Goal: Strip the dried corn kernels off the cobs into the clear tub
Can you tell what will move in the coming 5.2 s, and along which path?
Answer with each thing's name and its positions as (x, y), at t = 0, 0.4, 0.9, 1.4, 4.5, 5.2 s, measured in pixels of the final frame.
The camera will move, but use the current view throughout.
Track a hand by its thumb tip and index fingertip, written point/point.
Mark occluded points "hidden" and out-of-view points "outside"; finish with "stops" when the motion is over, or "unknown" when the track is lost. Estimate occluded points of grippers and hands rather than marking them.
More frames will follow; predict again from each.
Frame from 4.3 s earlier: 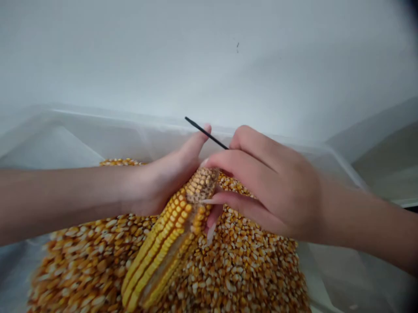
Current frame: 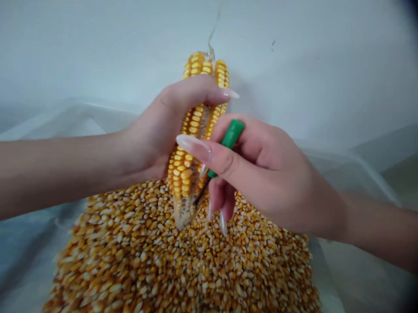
green-handled screwdriver: (218, 162) (233, 155) (236, 161) (226, 169) (220, 170) (208, 184)

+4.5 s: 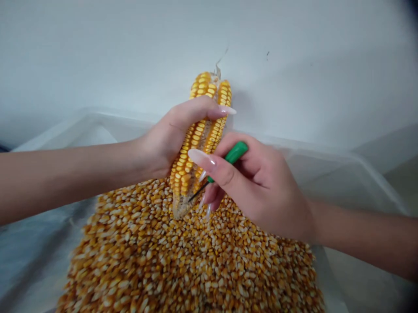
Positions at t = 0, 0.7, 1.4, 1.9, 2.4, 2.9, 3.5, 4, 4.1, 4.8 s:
green-handled screwdriver: (217, 173) (206, 186) (212, 184) (208, 185) (214, 194) (212, 191) (203, 224) (218, 192) (221, 196) (227, 210)
right hand: (206, 165)/(207, 174) (191, 196)/(196, 206) (199, 180)/(201, 185) (198, 185)/(200, 188) (205, 191)/(205, 199) (200, 191)/(199, 193) (175, 257)/(189, 253) (200, 203)/(205, 200) (205, 205)/(212, 205) (231, 219)/(244, 231)

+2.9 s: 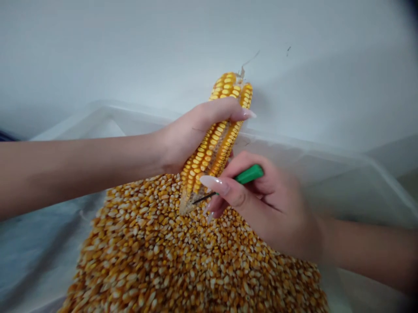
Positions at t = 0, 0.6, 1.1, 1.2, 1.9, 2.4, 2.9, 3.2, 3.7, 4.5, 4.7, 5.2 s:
green-handled screwdriver: (227, 188) (215, 221) (231, 190) (234, 193) (237, 208) (233, 206) (221, 246) (232, 213) (229, 213) (230, 211) (228, 213) (222, 247)
left hand: (240, 115)/(237, 142) (249, 115)/(240, 144) (246, 115)/(239, 136) (246, 116)/(240, 139) (250, 113)/(241, 141) (247, 117)/(240, 142) (249, 117)/(241, 144) (254, 102)/(243, 136) (256, 98)/(245, 132) (253, 101)/(245, 134) stops
right hand: (216, 188)/(212, 189) (189, 253)/(201, 250) (214, 200)/(218, 197) (219, 202)/(224, 202) (242, 217)/(256, 230) (236, 212)/(250, 223) (240, 259)/(239, 269) (237, 216)/(256, 236) (231, 223)/(247, 240) (232, 221)/(244, 236) (229, 220)/(239, 235) (234, 264)/(240, 264)

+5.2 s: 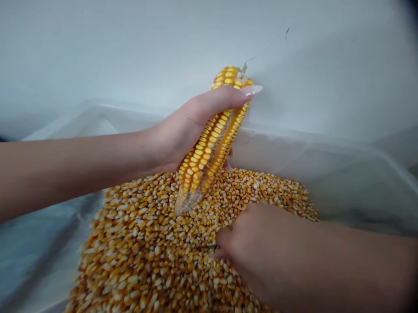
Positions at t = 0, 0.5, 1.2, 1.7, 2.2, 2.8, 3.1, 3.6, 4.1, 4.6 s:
green-handled screwdriver: (224, 248) (231, 213) (231, 215) (231, 211) (224, 212) (229, 215) (229, 211) (226, 222) (234, 212) (232, 210)
right hand: (237, 265)/(244, 265) (237, 222)/(249, 236) (239, 226)/(251, 242) (239, 220)/(248, 236) (229, 241)/(235, 245) (236, 224)/(249, 237) (237, 218)/(248, 237) (242, 239)/(238, 247) (242, 226)/(253, 237) (239, 220)/(249, 231)

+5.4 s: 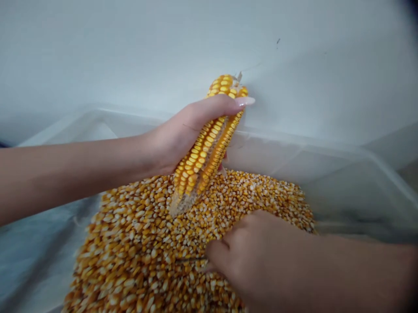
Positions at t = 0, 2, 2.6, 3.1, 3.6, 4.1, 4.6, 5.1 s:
green-handled screwdriver: (213, 258) (220, 225) (227, 211) (222, 210) (228, 209) (223, 208) stops
right hand: (236, 269)/(232, 268) (238, 247)/(231, 241) (234, 222)/(244, 232) (228, 221)/(239, 233) (235, 218)/(246, 231) (231, 218)/(241, 227) (225, 211)/(239, 228) (237, 219)/(241, 233)

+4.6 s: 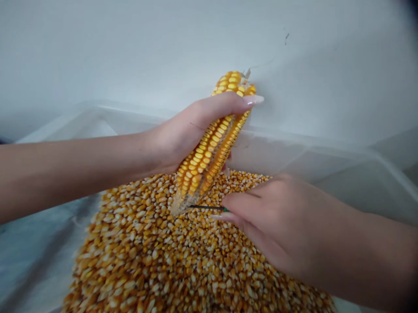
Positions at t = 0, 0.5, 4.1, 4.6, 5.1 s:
yellow dried corn cob: (211, 142) (211, 142) (213, 161) (213, 161) (211, 155)
green-handled screwdriver: (228, 210) (227, 211) hidden hidden (235, 218)
left hand: (253, 101)/(243, 136) (252, 100)/(243, 138) (263, 91)/(253, 129) (265, 96)/(259, 121) (254, 108)/(251, 120)
right hand: (229, 212)/(244, 229) (242, 220)/(246, 235) unknown

